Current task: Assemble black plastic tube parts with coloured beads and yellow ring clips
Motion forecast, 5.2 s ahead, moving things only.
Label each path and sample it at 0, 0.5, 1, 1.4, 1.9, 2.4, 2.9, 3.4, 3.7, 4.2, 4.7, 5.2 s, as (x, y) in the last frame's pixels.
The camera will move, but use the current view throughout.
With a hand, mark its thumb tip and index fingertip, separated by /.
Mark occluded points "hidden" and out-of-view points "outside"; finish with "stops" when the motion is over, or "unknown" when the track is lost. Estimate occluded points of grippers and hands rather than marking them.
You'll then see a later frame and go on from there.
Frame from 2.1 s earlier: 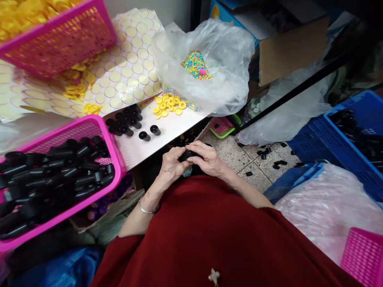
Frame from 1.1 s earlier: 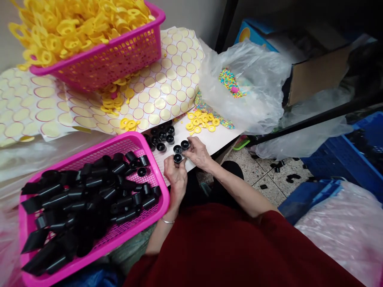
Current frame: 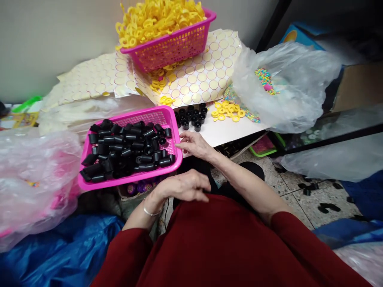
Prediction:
black plastic tube: hidden hidden (178, 142) (213, 149) (222, 149) (248, 149) (235, 151) (216, 147) (211, 133) hidden hidden hidden
black plastic mouthpiece part: hidden hidden hidden hidden (176, 131) (226, 150) (222, 154) hidden hidden hidden hidden hidden
black plastic tube: hidden hidden hidden hidden hidden hidden hidden hidden hidden hidden (176, 138) (202, 149)
left hand: (209, 198)/(210, 198) (151, 150)/(151, 146) (177, 142)/(171, 132) (168, 146)/(163, 142) (181, 139)/(177, 125) (224, 154)/(230, 142) (226, 145)/(232, 143) (204, 132)/(214, 133) (211, 148)/(204, 143) (162, 143)/(157, 141) (184, 147)/(175, 133) (145, 132)/(144, 125)
right hand: (175, 144)/(177, 139) (188, 154)/(188, 151) (174, 149)/(169, 140) (216, 153)/(208, 144) (223, 153)/(218, 145) (243, 154)/(243, 142) (238, 155)/(234, 142) (217, 152)/(214, 136) (206, 136)/(207, 124) (206, 135)/(206, 125) (184, 153)/(183, 137) (198, 155)/(197, 144)

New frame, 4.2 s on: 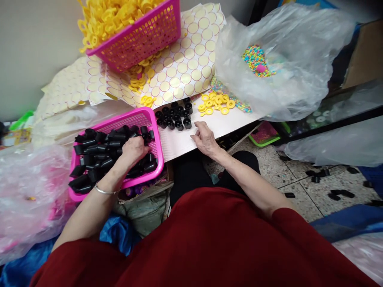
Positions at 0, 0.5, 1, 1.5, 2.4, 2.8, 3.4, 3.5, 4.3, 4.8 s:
black plastic tube: hidden (152, 147) (185, 152) (186, 160) (186, 160) (186, 163) (194, 159) stops
left hand: (149, 148)/(144, 146) (160, 155)/(151, 140) (129, 139)/(127, 132) (131, 141)/(135, 136) (150, 150)/(145, 137) (142, 139)/(145, 136) (131, 134)/(134, 131) (121, 136)/(125, 131) (144, 136)/(142, 131) (132, 128)/(135, 125)
right hand: (192, 135)/(191, 124) (161, 161)/(160, 144) (181, 159)/(180, 147) (182, 168)/(181, 157) (182, 168)/(180, 155) (182, 171)/(180, 156) (190, 166)/(189, 153) (192, 166)/(191, 153) (188, 168)/(186, 155) (190, 168)/(189, 154)

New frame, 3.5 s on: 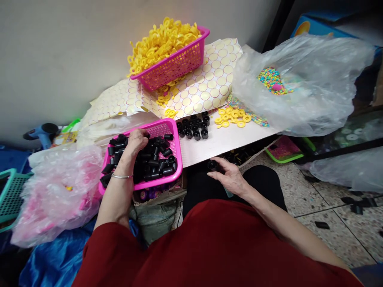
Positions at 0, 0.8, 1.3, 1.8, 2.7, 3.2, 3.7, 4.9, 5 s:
black plastic tube: (213, 166) (208, 167) (210, 167) (210, 168) (211, 169) (211, 169) (209, 170) (229, 163) (232, 165)
left hand: (145, 140)/(148, 136) (164, 142)/(162, 138) (156, 133)/(158, 132) (153, 142)/(156, 138) (151, 143)/(152, 144) (156, 147)/(155, 141) (156, 158)/(162, 153) (212, 164)/(206, 151) (212, 167)/(205, 154)
right hand: (209, 172)/(208, 160) (204, 174)/(203, 162) (206, 174)/(205, 161) (206, 174)/(205, 161) (206, 175)/(205, 163) (206, 176)/(205, 164) (205, 176)/(204, 164) (221, 170)/(220, 151) (227, 174)/(227, 155)

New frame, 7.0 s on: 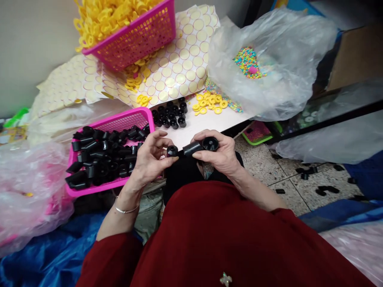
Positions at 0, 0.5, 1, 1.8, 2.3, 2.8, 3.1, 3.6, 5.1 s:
black plastic tube: (210, 144) (224, 145) (223, 146) (209, 146) (211, 146) (212, 149) (210, 152) (206, 153) (199, 155)
black plastic tube: (192, 148) (205, 148) (206, 150) (198, 146) (177, 129) stops
black plastic mouthpiece part: (172, 151) (189, 155) (191, 157) hidden hidden hidden hidden hidden hidden
black plastic mouthpiece part: hidden hidden hidden hidden hidden hidden hidden (115, 134) (181, 155)
left hand: (181, 158)/(168, 135) (197, 162)/(188, 140) (197, 163)/(193, 143) (197, 147)/(196, 138) (185, 133)/(174, 125) (115, 144)/(115, 140) (122, 144)/(119, 140) (121, 138)/(112, 134) (190, 164)/(185, 151)
right hand: (193, 156)/(197, 141) (206, 153)/(210, 141) (207, 154)/(209, 143) (201, 146)/(201, 146) (201, 144)/(204, 145) (205, 150)/(207, 147) (203, 153)/(203, 149) (201, 163)/(203, 150) (195, 163)/(193, 149)

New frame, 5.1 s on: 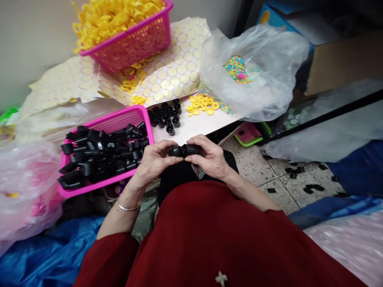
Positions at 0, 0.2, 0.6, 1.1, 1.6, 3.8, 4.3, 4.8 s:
black plastic tube: (191, 150) (202, 151) (197, 152) hidden hidden hidden hidden hidden
black plastic mouthpiece part: (175, 151) (186, 152) (186, 152) hidden hidden hidden hidden hidden
black plastic tube: hidden hidden hidden hidden hidden (180, 140) (177, 138) (189, 140)
black plastic mouthpiece part: hidden hidden hidden hidden hidden hidden (159, 134) (174, 136)
left hand: (183, 159)/(178, 148) (193, 159)/(191, 150) (199, 158)/(196, 146) (196, 153)/(197, 148) (166, 131)/(167, 129) (146, 138)/(148, 136) (160, 135)/(162, 128) (177, 139)/(177, 131)
right hand: (187, 158)/(186, 144) (196, 157)/(195, 147) (194, 159)/(190, 148) (197, 168)/(195, 142) (205, 163)/(203, 161) (176, 147)/(183, 138) (176, 146)/(177, 135) (187, 147)/(185, 138)

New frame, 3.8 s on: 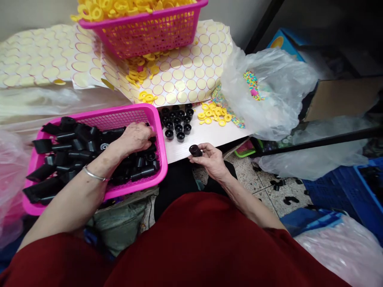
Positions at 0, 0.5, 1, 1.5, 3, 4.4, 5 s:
black plastic tube: (195, 151) (204, 153) (215, 157) (216, 154) (242, 164) hidden hidden
black plastic mouthpiece part: hidden (185, 147) (199, 150) (199, 148) (230, 170) hidden hidden
left hand: (150, 142)/(152, 140) (190, 150)/(186, 139) (207, 156)/(201, 143) (205, 152)/(199, 142) (234, 168)/(226, 161) (187, 138)/(175, 128) (119, 145)/(127, 139)
right hand: (191, 159)/(197, 149) (203, 164)/(203, 150) (211, 164)/(211, 153) (213, 165)/(214, 149) (245, 166)/(241, 158) (187, 130)/(192, 120) (201, 153)/(203, 149)

